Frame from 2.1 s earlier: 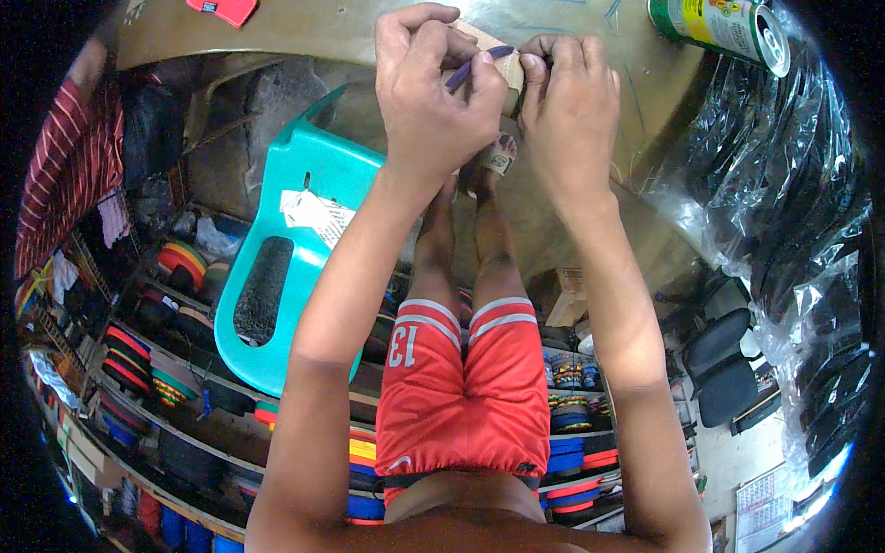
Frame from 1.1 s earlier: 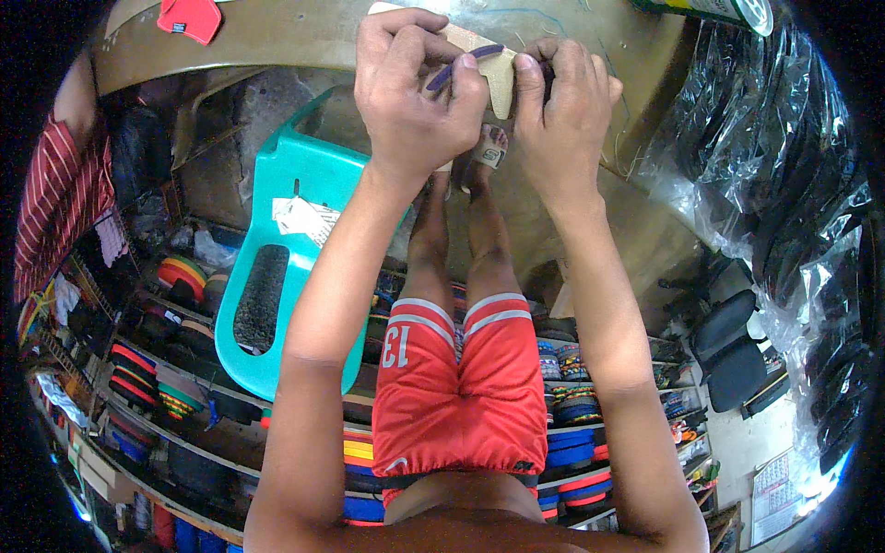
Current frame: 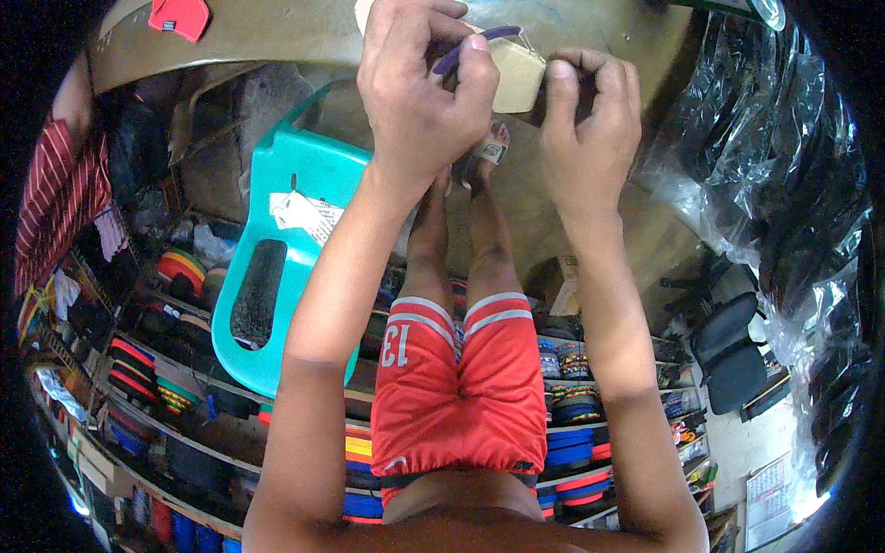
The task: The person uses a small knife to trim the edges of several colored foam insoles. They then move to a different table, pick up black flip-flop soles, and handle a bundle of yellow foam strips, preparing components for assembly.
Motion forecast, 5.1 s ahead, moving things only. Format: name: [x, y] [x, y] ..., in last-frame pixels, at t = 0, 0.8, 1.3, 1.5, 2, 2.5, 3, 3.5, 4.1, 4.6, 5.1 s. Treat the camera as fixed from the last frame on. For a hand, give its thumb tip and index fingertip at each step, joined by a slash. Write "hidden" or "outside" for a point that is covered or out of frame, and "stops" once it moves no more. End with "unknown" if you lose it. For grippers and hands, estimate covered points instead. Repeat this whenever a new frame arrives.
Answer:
small purple knife: [474, 43] [492, 64] [278, 58] [212, 120] [435, 24] [479, 60] [471, 56] [430, 17] [534, 62] [525, 65] [531, 71]
red and yellow foam piece: [487, 55] [486, 51] [485, 5] [488, 5] [488, 33] [494, 30] [491, 30] [487, 32] [516, 27] [524, 28] [526, 34]
left hand: [466, 39]/[458, 33] [486, 53]/[478, 47] [247, 88]/[242, 88] [198, 141]/[197, 139] [434, 19]/[425, 17] [481, 52]/[470, 46] [470, 44]/[459, 37] [408, 15]/[407, 14] [532, 53]/[525, 42] [528, 58]/[520, 50] [531, 69]/[524, 54]
right hand: [546, 70]/[559, 57] [555, 60]/[569, 55] [543, 73]/[564, 58] [558, 77]/[562, 68] [572, 83]/[575, 56] [535, 50]/[540, 43] [560, 45]/[566, 38] [567, 82]/[571, 43] [574, 87]/[592, 54] [579, 77]/[587, 69] [584, 74]/[590, 69]

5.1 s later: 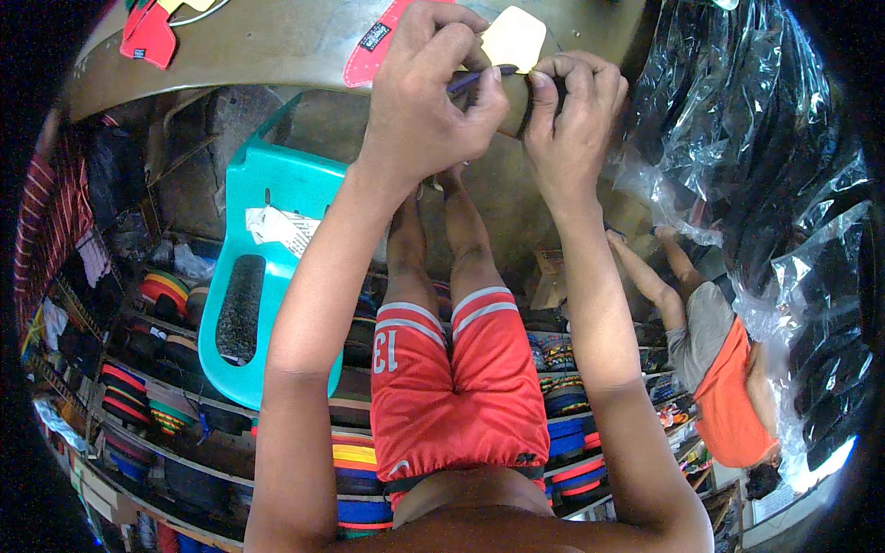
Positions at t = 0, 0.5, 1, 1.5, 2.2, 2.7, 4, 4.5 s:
small purple knife: [483, 75] [470, 55] [482, 69] [484, 74] [387, 18] [400, 23] [479, 72] [449, 14]
red and yellow foam piece: [478, 39] [475, 37] [480, 39] [483, 37] [440, 22] [442, 19] [482, 37] [463, 27]
left hand: [483, 72]/[475, 59] [472, 50]/[458, 45] [481, 65]/[470, 53] [487, 70]/[474, 58] [355, 17]/[355, 16] [400, 23]/[385, 17] [485, 65]/[472, 52] [416, 6]/[420, 10]
right hand: [539, 72]/[544, 66] [538, 74]/[550, 68] [541, 74]/[549, 69] [541, 74]/[551, 69] [527, 72]/[535, 59] [567, 68]/[572, 63] [539, 79]/[549, 65] [521, 116]/[517, 71]

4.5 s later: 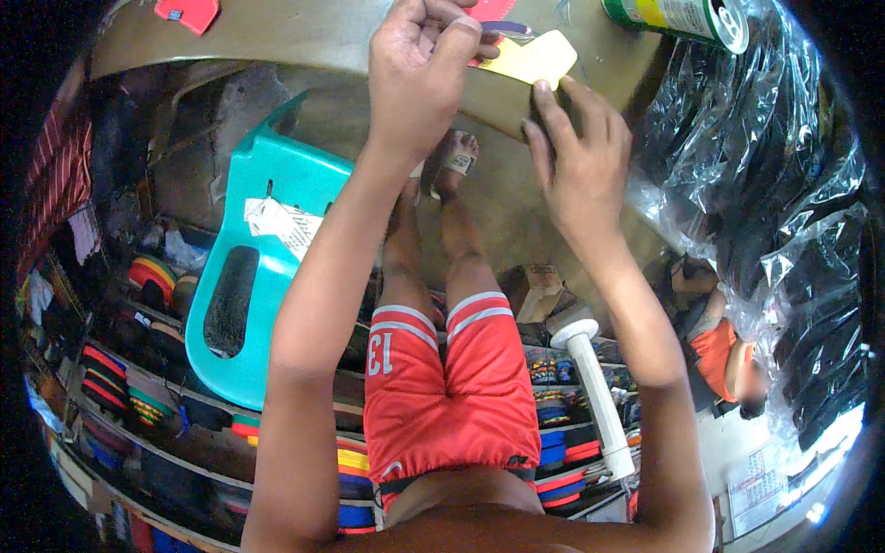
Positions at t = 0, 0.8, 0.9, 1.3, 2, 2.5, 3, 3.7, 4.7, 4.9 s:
small purple knife: [491, 28] [200, 116] [221, 168] [241, 236] hidden hidden hidden hidden hidden hidden
red and yellow foam piece: [498, 41] [485, 36] [444, 29] outside outside stops
left hand: [462, 16]/[464, 20] [178, 136]/[184, 126] [202, 186]/[207, 179] [227, 245]/[238, 239] unknown
right hand: [537, 130]/[541, 88] [531, 82]/[557, 78] [505, 61]/[531, 56] outside outside outside outside outside outside outside

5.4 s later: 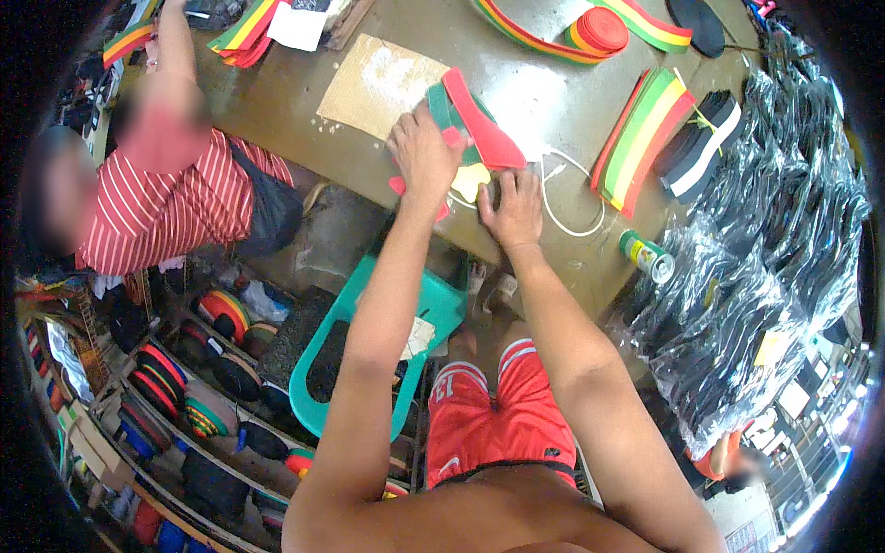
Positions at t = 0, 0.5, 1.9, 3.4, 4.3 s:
red and yellow foam piece: [462, 163] [394, 128] [515, 425] [834, 288] hidden
stack of red and green foam pieces: [467, 119] [372, 72] [514, 373] [843, 258] hidden
left hand: [467, 139]/[424, 101] [375, 91]/[374, 94] [514, 408]/[504, 374] [840, 270]/[837, 260] unknown
right hand: [483, 188]/[500, 179] [483, 183]/[496, 176] [533, 374]/[532, 363] [739, 311]/[736, 309] [795, 177]/[792, 178]

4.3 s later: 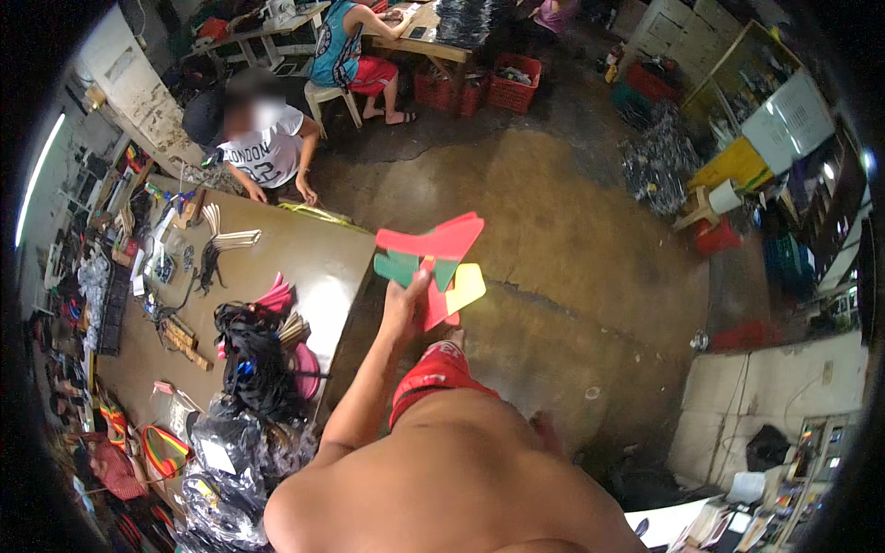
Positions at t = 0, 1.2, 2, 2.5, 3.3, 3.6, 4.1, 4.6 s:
red and yellow foam piece: [449, 294] [403, 78] [299, 29] [253, 38] [291, 26] [297, 18] [297, 18] hidden
stack of red and green foam pieces: [427, 250] [382, 84] [280, 43] [239, 51] [284, 28] stops
left hand: [425, 273]/[425, 261] [388, 93]/[384, 100] [287, 54]/[281, 62] [245, 58]/[239, 66] [286, 30]/[285, 36] [287, 46]/[288, 49] [223, 53]/[224, 55] [254, 24]/[254, 30]
right hand: [539, 406]/[544, 403] [521, 141]/[519, 145] [357, 61]/[359, 64] [325, 46]/[325, 47] [320, 61]/[325, 64] [316, 48]/[318, 50] [313, 44]/[318, 45] [269, 52]/[272, 55]

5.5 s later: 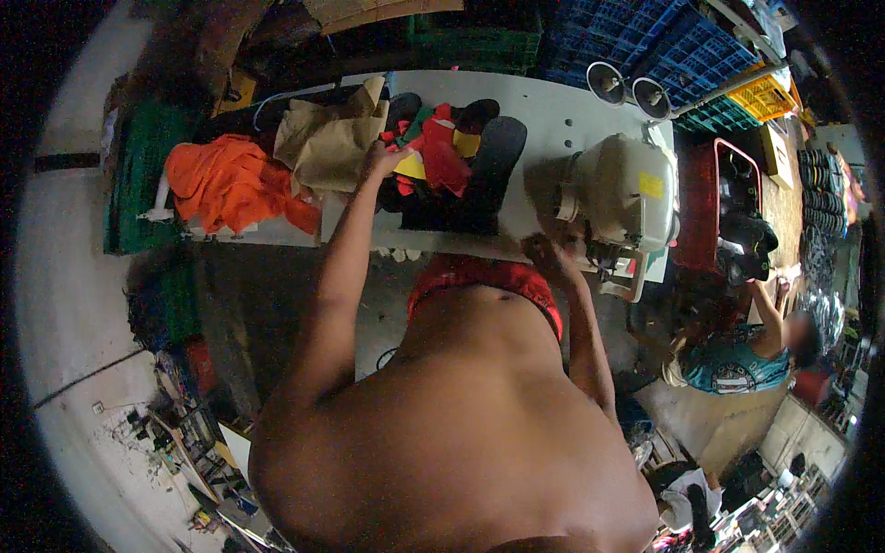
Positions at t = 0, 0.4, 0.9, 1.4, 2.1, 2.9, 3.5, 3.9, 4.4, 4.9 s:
bundle of red, yellow and green foam pieces: [436, 149] [432, 146] [435, 150] [423, 144] [306, 146] [318, 148] stops
black flip-flop sole: [402, 113] [402, 113] [402, 113] [402, 113] [402, 113] [402, 113] [387, 133] [428, 112] [503, 146] [578, 151]
black flip-flop sole: hidden hidden hidden hidden hidden hidden [394, 153] [415, 152] [521, 197] [569, 236]
left hand: [413, 152]/[391, 137] [425, 152]/[390, 132] [440, 152]/[424, 134] [427, 158]/[421, 141] [309, 164]/[309, 160] [427, 173]/[406, 148] [404, 147]/[385, 133] [376, 177]/[399, 158] [414, 189]/[420, 170] [441, 200]/[462, 184]
right hand: [530, 247]/[524, 238] [462, 188]/[458, 168] [462, 188]/[456, 173] [452, 183]/[444, 163] [336, 168]/[327, 151] [487, 203]/[523, 185] [515, 234]/[525, 222] [470, 208]/[480, 182] [511, 215]/[523, 190] [584, 257]/[570, 250]

